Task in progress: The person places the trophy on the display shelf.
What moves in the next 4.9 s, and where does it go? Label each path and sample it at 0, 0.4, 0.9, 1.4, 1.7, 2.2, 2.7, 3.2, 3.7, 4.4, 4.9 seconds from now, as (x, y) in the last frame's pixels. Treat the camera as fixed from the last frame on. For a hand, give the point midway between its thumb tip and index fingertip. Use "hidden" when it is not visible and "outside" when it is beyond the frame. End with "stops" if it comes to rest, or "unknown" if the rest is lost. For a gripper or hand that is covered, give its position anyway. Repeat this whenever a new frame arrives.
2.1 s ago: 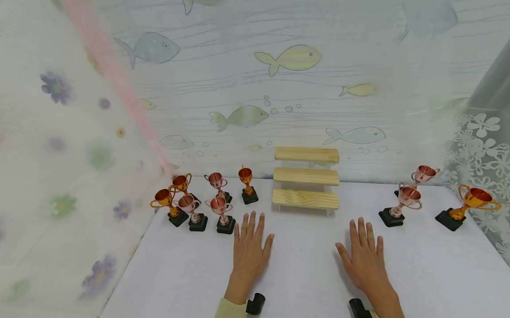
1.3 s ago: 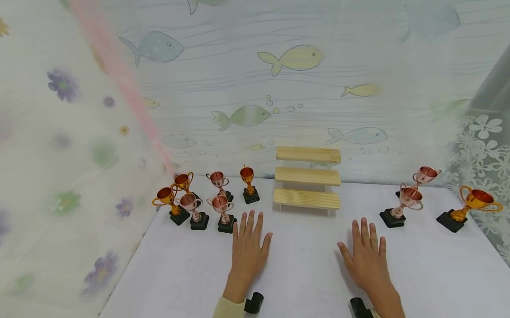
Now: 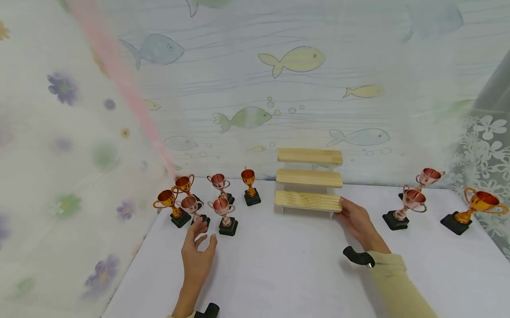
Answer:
rose-gold trophy with black base: (225, 216) (225, 216) (225, 216) (225, 216) (225, 216) (225, 215) (225, 214) (227, 216) (238, 218) (270, 211) (293, 196)
left hand: (207, 227) (211, 219) (212, 212) (212, 210) (215, 211) (217, 208) (218, 206) (223, 207) (236, 207) (269, 199) (294, 183)

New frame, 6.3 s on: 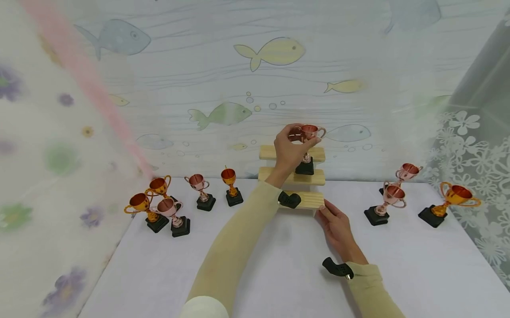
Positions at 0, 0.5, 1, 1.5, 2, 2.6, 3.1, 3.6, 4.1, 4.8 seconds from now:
rose-gold trophy with black base: (307, 148) (310, 139) (316, 135) stops
left hand: (309, 132) (313, 124) (317, 122) (315, 121) (303, 148) (255, 200) (230, 203) (225, 188) (227, 180) (228, 177)

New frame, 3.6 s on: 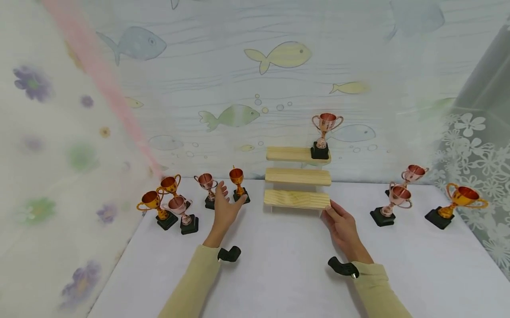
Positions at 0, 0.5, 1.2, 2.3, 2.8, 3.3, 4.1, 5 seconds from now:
gold trophy with black base: (239, 185) (239, 185) (240, 186) (247, 188) (253, 189) (261, 187) (289, 169) (299, 142)
left hand: (232, 188) (235, 180) (236, 176) (244, 176) (248, 176) (259, 173) (288, 155) (295, 129)

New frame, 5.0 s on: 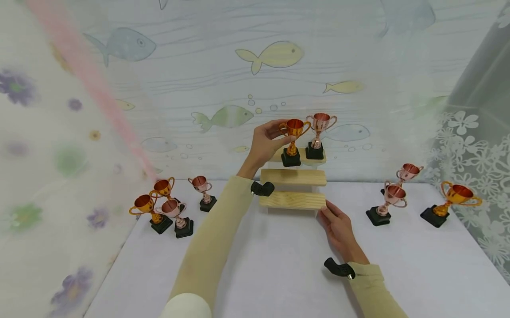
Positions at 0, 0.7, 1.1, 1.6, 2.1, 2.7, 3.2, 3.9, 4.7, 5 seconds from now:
left hand: (289, 130) (289, 125) (289, 124) (294, 123) (293, 123) (273, 149) (243, 201) (204, 200) (197, 184) (198, 182)

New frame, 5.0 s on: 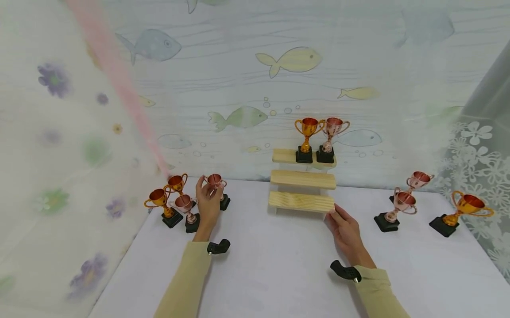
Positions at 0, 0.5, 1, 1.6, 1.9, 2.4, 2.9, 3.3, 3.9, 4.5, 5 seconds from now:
rose-gold trophy with black base: (218, 191) (220, 192) (224, 190) (238, 181) (250, 173) (269, 159) (283, 144) (284, 141) stops
left hand: (211, 180) (213, 181) (222, 180) (236, 171) (249, 164) (267, 148) (284, 131) (285, 127) stops

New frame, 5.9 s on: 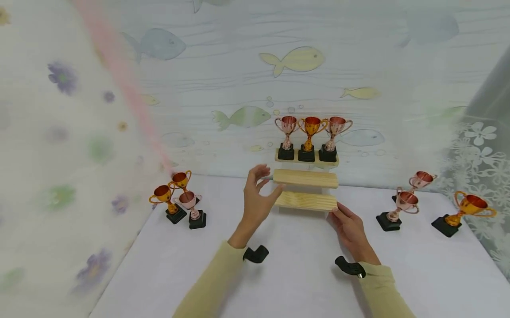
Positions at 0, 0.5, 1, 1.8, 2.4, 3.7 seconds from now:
rose-gold trophy with black base: (192, 209) (192, 209) (192, 209) (193, 211) (196, 211) (207, 217)
left hand: (271, 174) (223, 212) (181, 223) (183, 205) (188, 201) (203, 206)

